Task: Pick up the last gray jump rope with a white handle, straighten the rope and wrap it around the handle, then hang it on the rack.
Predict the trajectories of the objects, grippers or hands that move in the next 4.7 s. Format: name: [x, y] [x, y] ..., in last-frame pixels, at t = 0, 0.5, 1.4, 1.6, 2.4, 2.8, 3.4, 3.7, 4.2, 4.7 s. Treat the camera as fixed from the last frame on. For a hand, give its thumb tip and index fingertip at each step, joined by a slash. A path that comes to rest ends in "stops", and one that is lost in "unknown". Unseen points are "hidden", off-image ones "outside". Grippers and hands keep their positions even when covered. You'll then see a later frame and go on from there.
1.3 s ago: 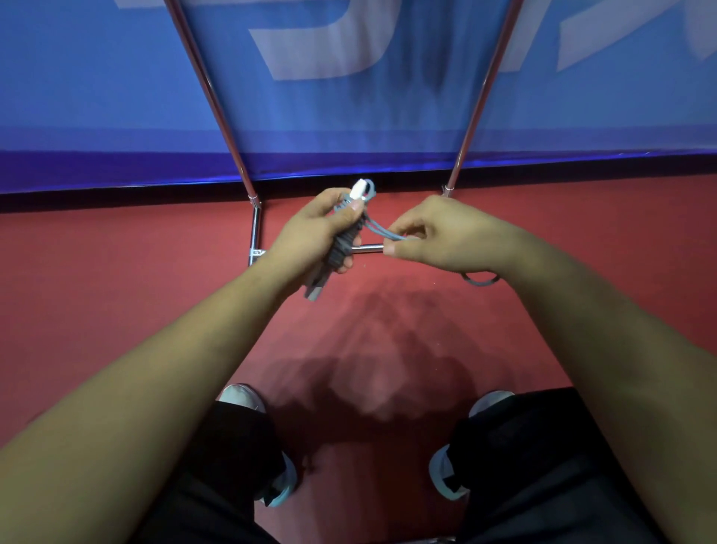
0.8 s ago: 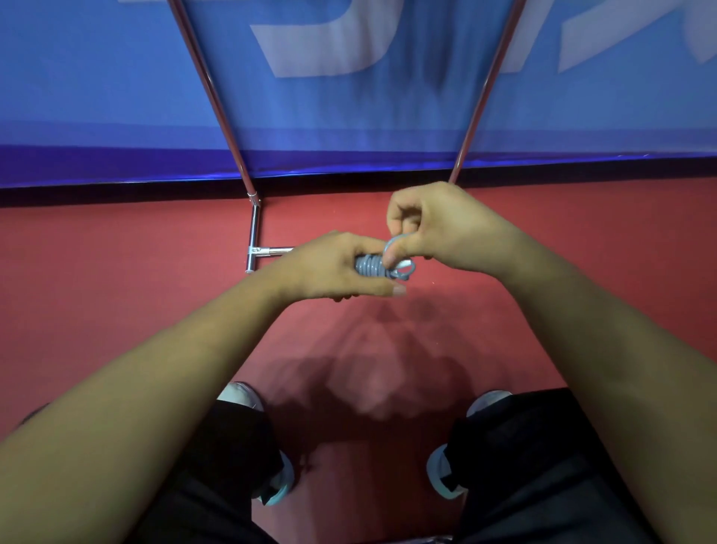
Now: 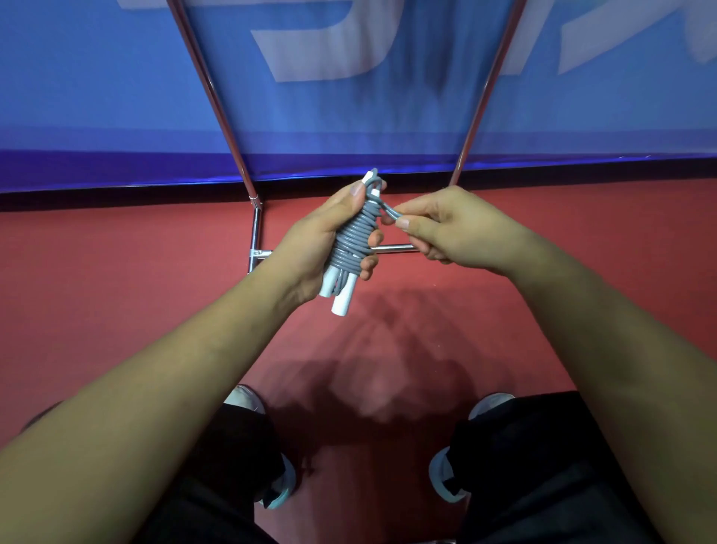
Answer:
gray jump rope with white handles: [353, 242] [345, 223] [370, 216] [370, 218] [355, 189] [327, 183] outside outside outside outside
left hand: [366, 191]/[385, 191] [332, 177]/[352, 183] [376, 200]/[385, 186] [377, 203]/[387, 188] [374, 190]/[381, 168] [354, 197]/[358, 153] outside outside outside outside
right hand: [402, 220]/[399, 233] [398, 206]/[394, 196] [399, 192]/[406, 200] [394, 195]/[395, 181] [388, 160]/[387, 173] [371, 164]/[366, 170] outside outside outside outside

